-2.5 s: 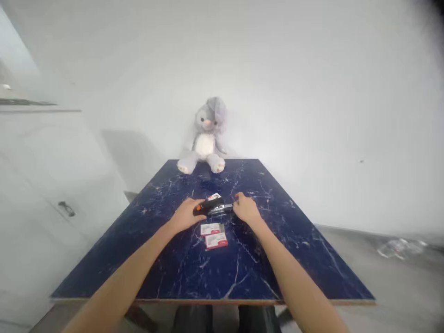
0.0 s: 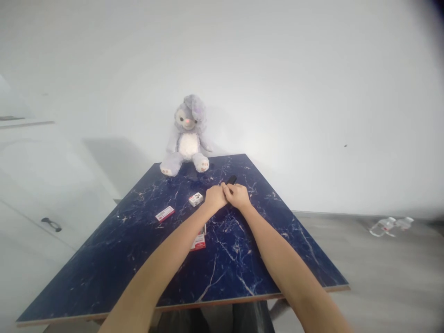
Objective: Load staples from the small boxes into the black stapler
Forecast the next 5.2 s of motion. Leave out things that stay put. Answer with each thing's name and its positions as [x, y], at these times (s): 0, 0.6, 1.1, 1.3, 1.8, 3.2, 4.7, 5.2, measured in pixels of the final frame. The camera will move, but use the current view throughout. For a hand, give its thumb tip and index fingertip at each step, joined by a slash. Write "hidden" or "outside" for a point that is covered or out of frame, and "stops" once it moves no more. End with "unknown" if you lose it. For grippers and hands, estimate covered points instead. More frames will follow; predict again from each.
red and white staple box: [203, 229] [203, 230] [209, 235] [207, 237] [205, 228] [195, 211] [196, 207] [194, 206]
red and white staple box: [199, 242] [199, 242] [201, 242] [199, 243] [196, 234] [187, 218] stops
left hand: [230, 192]/[226, 188] [193, 238]/[203, 224] [198, 256]/[210, 227] [198, 253]/[211, 227] [198, 241]/[206, 217] [191, 212]/[192, 202] [189, 210]/[191, 198] [186, 209]/[188, 194]
right hand: [225, 185]/[228, 194] [221, 191]/[226, 197] [224, 186]/[229, 193] [224, 185]/[228, 192] [215, 190]/[220, 197] [197, 211]/[195, 205] [197, 206]/[191, 205] [195, 207]/[188, 199]

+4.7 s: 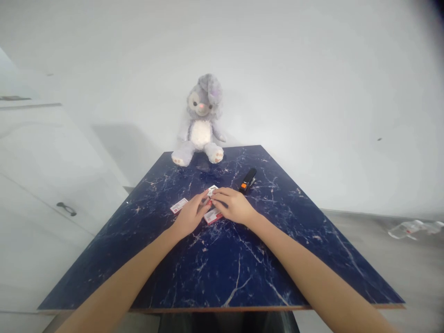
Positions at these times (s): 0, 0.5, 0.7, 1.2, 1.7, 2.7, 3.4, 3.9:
left hand: [208, 205]/[209, 191] [206, 204]/[207, 188] [205, 205]/[207, 190] [209, 208]/[213, 196] [202, 203]/[209, 194] [205, 208]/[213, 201] stops
right hand: [217, 201]/[211, 200] [216, 203]/[209, 193] [217, 206]/[205, 197] [214, 204]/[212, 206] [215, 203]/[210, 205] [216, 209]/[215, 213] stops

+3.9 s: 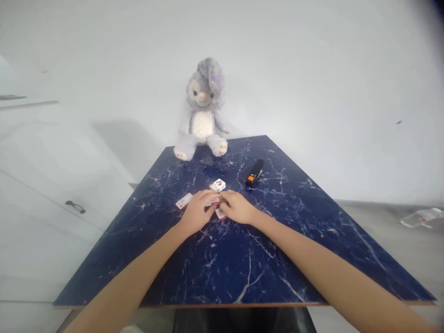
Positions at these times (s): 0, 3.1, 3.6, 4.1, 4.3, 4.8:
red and white staple box: [214, 201] [210, 199] [209, 199] [210, 197] [209, 198] [211, 191]
right hand: [223, 203]/[221, 206] [221, 203]/[220, 207] [221, 203]/[221, 207] [222, 203]/[221, 207] [222, 202]/[222, 205] [223, 197]/[218, 191]

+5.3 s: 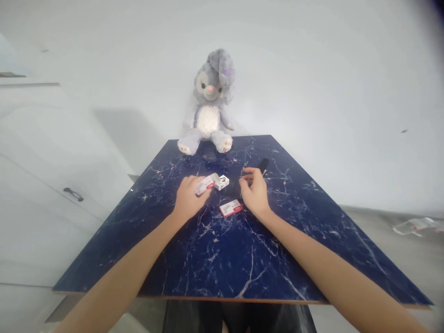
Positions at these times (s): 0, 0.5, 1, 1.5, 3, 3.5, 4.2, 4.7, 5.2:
black stapler with orange tip: [262, 168] [260, 173] [248, 171] [239, 178] [235, 180] [239, 181] stops
red and white staple box: [206, 184] [203, 183] [208, 188] [209, 190] [208, 198] [206, 205] [221, 203] [220, 203] [218, 211]
red and white staple box: [231, 208] [231, 208] [231, 208] [231, 208] [231, 208] [226, 207] [219, 212] [219, 213] [217, 215]
red and white staple box: [188, 194] [188, 194] [188, 194] [188, 194] [188, 194] [188, 194] [188, 194] [192, 193] [218, 201]
left hand: [208, 189]/[206, 179] [207, 188]/[204, 179] [211, 193]/[210, 184] [212, 195]/[211, 186] [213, 199]/[213, 195] [204, 218]/[216, 202] [223, 216]/[223, 188] [197, 197]/[200, 188] [215, 193]/[216, 185]
right hand: [244, 180]/[244, 173] [254, 174]/[264, 164] [247, 180]/[252, 165] [248, 178]/[246, 170] [243, 184]/[245, 174] [222, 208]/[234, 202] [222, 211]/[221, 202] [222, 215]/[224, 204] [227, 198]/[227, 191]

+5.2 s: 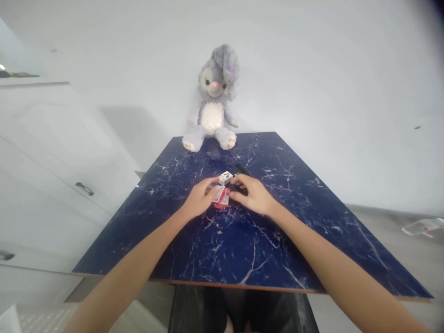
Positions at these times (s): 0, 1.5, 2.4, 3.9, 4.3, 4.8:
black stapler with orange tip: [242, 172] [241, 173] [243, 185] [247, 192] [272, 179] [321, 172]
red and white staple box: [221, 195] [223, 196] [230, 193] [229, 200] [250, 190] [295, 176]
small white box with dark print: [225, 178] [225, 178] [212, 185] [228, 186] [250, 179] [296, 166]
left hand: [219, 188]/[220, 180] [224, 208]/[227, 190] [212, 189]/[215, 183] [231, 205]/[227, 173] [257, 199]/[254, 168] [305, 187]/[291, 156]
right hand: [231, 192]/[231, 186] [240, 171]/[241, 167] [236, 185]/[244, 191] [238, 186]/[245, 190] [262, 177]/[266, 183] [324, 163]/[309, 166]

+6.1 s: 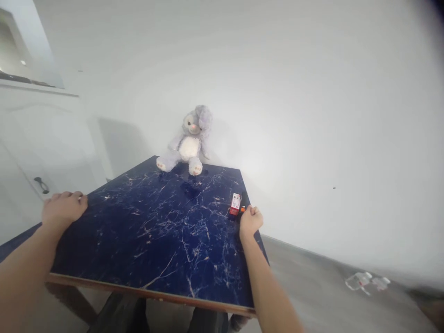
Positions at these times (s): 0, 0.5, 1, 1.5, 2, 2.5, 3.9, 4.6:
black stapler with orange tip: [244, 203] [242, 198] [243, 199] [243, 201] [241, 200] [236, 200] [145, 187] [150, 190]
red and white staple box: [234, 209] [231, 206] [234, 208] [234, 206] [232, 209] [230, 207] [142, 191] [146, 196]
small white box with dark print: [236, 201] [234, 198] [236, 200] [237, 200] [235, 201] [230, 200] [147, 185] [151, 189]
left hand: [84, 199]/[79, 198] [86, 186]/[80, 181] unknown
right hand: [251, 208]/[245, 214] [238, 202]/[243, 200] [243, 201]/[245, 204] [253, 201]/[248, 202] [234, 200]/[243, 199] [234, 201]/[238, 204] [149, 191]/[154, 182] [156, 195]/[160, 181]

